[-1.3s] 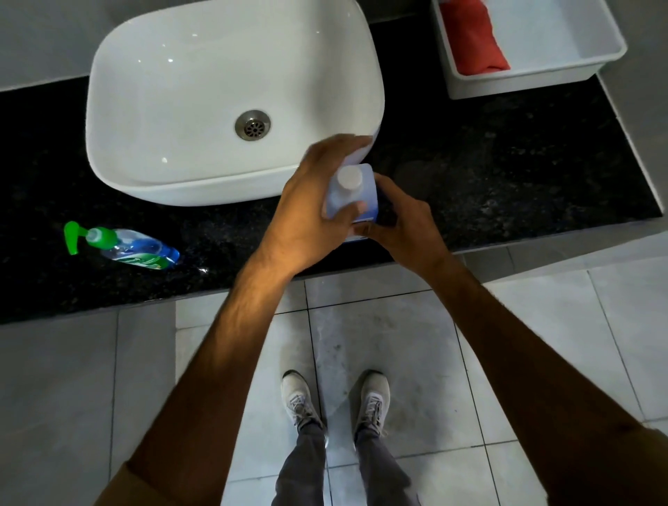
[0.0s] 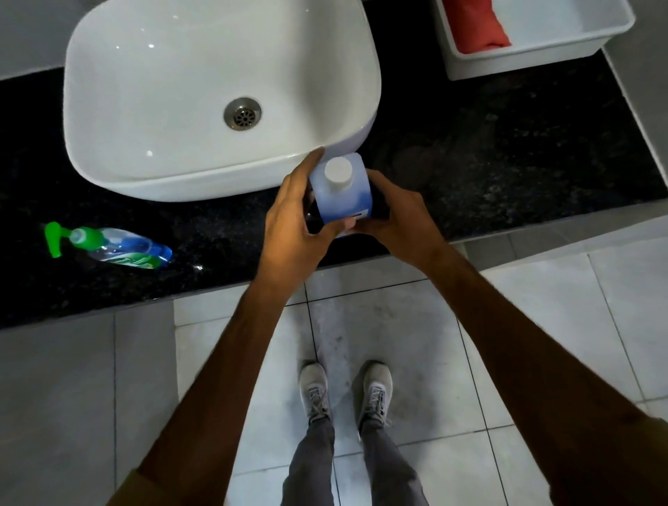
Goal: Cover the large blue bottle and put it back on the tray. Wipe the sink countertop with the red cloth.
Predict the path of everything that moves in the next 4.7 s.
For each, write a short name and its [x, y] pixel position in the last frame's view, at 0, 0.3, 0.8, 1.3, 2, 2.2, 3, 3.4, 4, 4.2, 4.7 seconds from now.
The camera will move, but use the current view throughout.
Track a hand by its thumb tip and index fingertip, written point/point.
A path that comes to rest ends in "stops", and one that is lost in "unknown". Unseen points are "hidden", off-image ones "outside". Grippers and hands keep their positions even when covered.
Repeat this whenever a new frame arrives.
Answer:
large blue bottle with white cap: [340, 191] [363, 238] [527, 84] [533, 19] [510, 25] [526, 10] outside stops
red cloth: [475, 24] [475, 24] [475, 24] [475, 24] [475, 24] [475, 24] [475, 24] outside outside [435, 92] [325, 180]
left hand: [350, 218]/[312, 156] [351, 259]/[329, 207] [453, 26]/outside [493, 25]/outside [478, 43]/[437, 14] [486, 44]/[445, 14] [498, 38]/[456, 4] [499, 41]/[453, 8] [439, 147]/[405, 116] [339, 231]/[305, 199] [301, 280]/[264, 240]
right hand: [344, 225]/[355, 172] [363, 266]/[374, 223] [557, 67]/outside outside outside outside [479, 12]/outside [469, 26]/[462, 3] outside [437, 156]/[442, 140] [342, 212]/[354, 176]

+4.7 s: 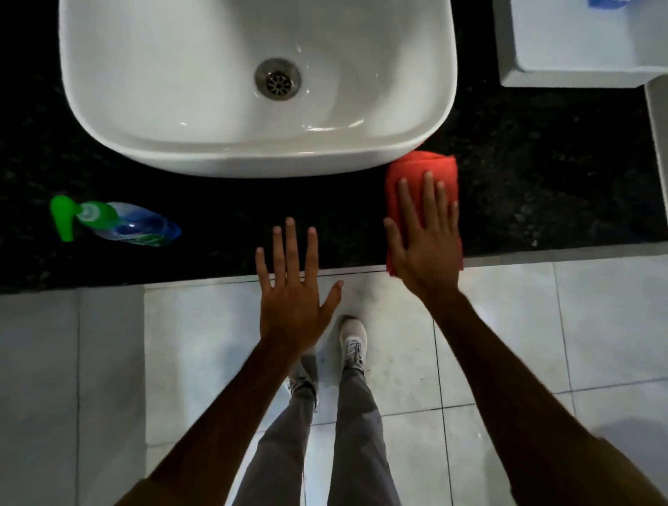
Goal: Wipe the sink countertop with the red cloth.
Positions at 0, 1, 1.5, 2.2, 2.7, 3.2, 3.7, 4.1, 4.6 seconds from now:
red cloth: [423, 209] [363, 237] [337, 241] [332, 225] [309, 222] [350, 218] [381, 210] [430, 199] [430, 209]
left hand: [340, 279]/[305, 232] [323, 301]/[300, 257] [293, 312]/[268, 270] [262, 318]/[232, 273] [251, 316]/[218, 275] [295, 305]/[258, 264] [317, 290]/[289, 246] [365, 283]/[336, 239] [366, 291]/[340, 249]
right hand: [393, 217]/[410, 181] [341, 261]/[349, 222] [314, 269]/[323, 231] [282, 238]/[308, 206] [259, 233]/[279, 196] [312, 224]/[334, 189] [354, 227]/[365, 187] [409, 201]/[434, 169] [424, 216]/[429, 183]

